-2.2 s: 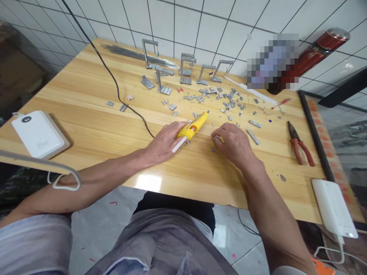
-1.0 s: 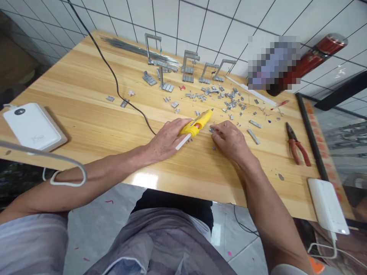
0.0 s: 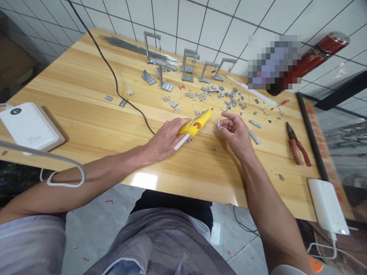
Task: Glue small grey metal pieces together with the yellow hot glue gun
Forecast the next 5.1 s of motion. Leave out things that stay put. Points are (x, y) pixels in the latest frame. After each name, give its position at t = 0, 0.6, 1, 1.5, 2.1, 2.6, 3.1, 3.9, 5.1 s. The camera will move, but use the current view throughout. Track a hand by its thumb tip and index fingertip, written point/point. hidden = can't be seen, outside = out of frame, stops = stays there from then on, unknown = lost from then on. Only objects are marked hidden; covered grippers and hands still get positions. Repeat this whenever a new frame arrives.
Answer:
small grey metal piece: (218, 123) (213, 128) (213, 132) stops
right hand: (216, 128)/(220, 116) (214, 131)/(215, 120) (216, 129)/(214, 128) (216, 128)/(218, 126) (225, 117)/(224, 127) (220, 122)/(223, 123) (231, 116)/(227, 130) (219, 120)/(221, 123) (222, 123)/(223, 127)

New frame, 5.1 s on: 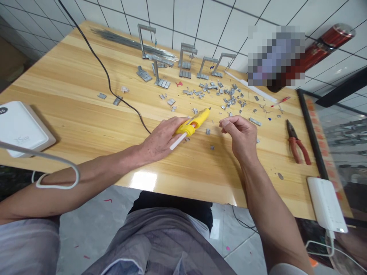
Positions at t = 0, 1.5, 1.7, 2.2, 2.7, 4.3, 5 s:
yellow hot glue gun: (193, 124) (194, 124) (194, 124) (193, 124) (194, 124) (197, 125) (202, 126)
left hand: (190, 134)/(192, 124) (190, 134)/(192, 125) (190, 135)/(193, 125) (191, 134)/(192, 125) (191, 134)/(193, 126) (199, 134)/(192, 129) (205, 136)/(194, 132)
right hand: (220, 122)/(222, 125) (221, 126)/(223, 124) (227, 122)/(228, 130) (227, 115)/(231, 116) (237, 111)/(237, 113) (232, 110)/(228, 121) (236, 110)/(225, 119)

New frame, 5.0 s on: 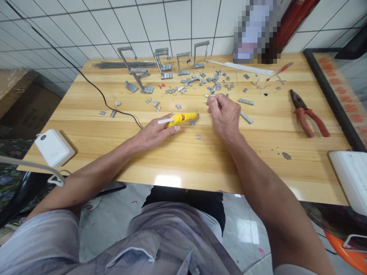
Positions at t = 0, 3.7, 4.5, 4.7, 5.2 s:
yellow hot glue gun: (182, 118) (182, 120) (176, 113) stops
left hand: (182, 127)/(180, 126) (184, 127)/(181, 128) (176, 122)/(177, 121) stops
right hand: (209, 94)/(207, 107) (211, 94)/(209, 108) (210, 116)/(206, 115) (208, 117)/(206, 116) (205, 118)/(207, 115)

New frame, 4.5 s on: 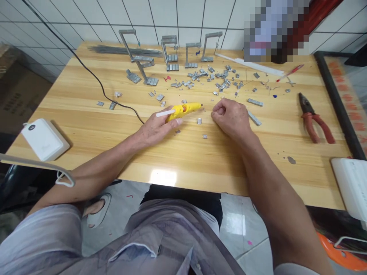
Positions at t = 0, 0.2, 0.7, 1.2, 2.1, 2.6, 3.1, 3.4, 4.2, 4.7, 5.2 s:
left hand: (185, 120)/(183, 119) (184, 121)/(183, 121) (183, 121)/(179, 124) (183, 121)/(180, 124) (184, 122)/(180, 124) (184, 122)/(179, 125) (184, 123)/(179, 125) (184, 123)/(179, 124) (183, 122)/(178, 124) (184, 122)/(177, 124) (183, 121)/(180, 122)
right hand: (217, 114)/(213, 113) (215, 116)/(212, 115) (211, 117)/(213, 114) stops

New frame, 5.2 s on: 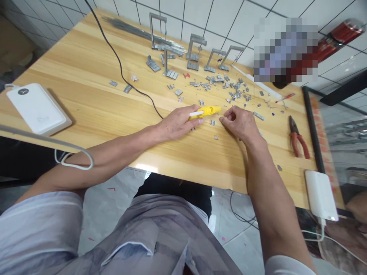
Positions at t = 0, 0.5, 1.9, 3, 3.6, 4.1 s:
yellow hot glue gun: (205, 112) (205, 109) (203, 103) (203, 97) stops
left hand: (205, 120)/(199, 120) (204, 117)/(201, 116) (207, 109)/(199, 112) (205, 105)/(200, 107) stops
right hand: (223, 119)/(226, 119) (224, 116)/(228, 118) (219, 113)/(221, 113) (210, 114)/(211, 115) (220, 102)/(217, 109) (222, 111)/(221, 112)

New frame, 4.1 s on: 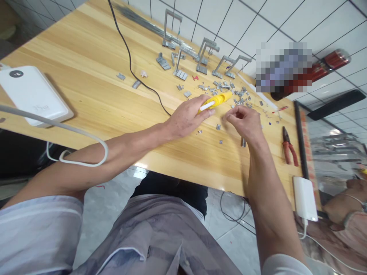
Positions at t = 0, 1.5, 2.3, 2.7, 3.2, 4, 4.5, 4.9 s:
yellow hot glue gun: (216, 101) (215, 114) (213, 112) (216, 114) (219, 113) (212, 112) (215, 113) (216, 113)
left hand: (218, 109)/(212, 110) (210, 116)/(210, 113) (210, 114)/(210, 114) (210, 118)/(211, 119) (210, 117)/(210, 115) (209, 115)/(207, 115) (207, 119)/(209, 119) (211, 117)/(209, 116)
right hand: (229, 117)/(227, 118) (208, 76)/(217, 73) (147, 72)/(148, 72) (151, 70)/(148, 75) (154, 61)/(147, 58) (182, 46)/(192, 62) (158, 53)/(174, 61) (145, 56)/(156, 58)

